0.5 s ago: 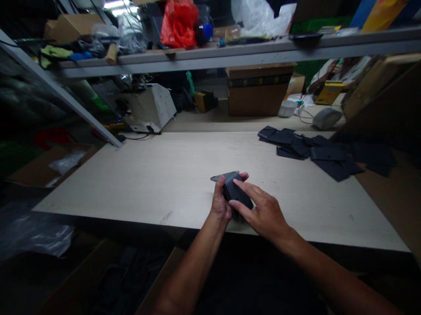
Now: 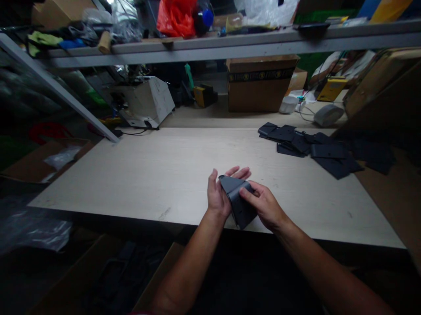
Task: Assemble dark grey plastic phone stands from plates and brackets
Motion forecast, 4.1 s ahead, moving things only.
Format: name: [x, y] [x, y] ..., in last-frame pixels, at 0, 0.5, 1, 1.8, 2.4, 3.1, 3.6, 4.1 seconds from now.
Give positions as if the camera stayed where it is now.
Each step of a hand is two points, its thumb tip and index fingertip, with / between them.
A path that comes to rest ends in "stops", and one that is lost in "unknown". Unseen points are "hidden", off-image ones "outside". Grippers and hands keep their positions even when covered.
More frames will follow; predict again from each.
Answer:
dark grey bent plastic phone stand: [237, 199] [248, 204] [242, 200] [221, 183] [212, 202] [207, 199] [196, 202] [186, 216]
left hand: [220, 170]/[235, 171] [238, 174]/[236, 187] [231, 174]/[229, 188] [210, 182]/[213, 186] [210, 183]/[219, 187] [199, 186]/[203, 185] [186, 185]/[190, 185] [174, 201]/[180, 204]
right hand: [238, 189]/[234, 190] [239, 196]/[242, 199] [248, 184]/[253, 200] [241, 184]/[241, 191] [219, 213]/[218, 216] [202, 214]/[206, 196] [198, 193]/[198, 201] [189, 207]/[191, 218]

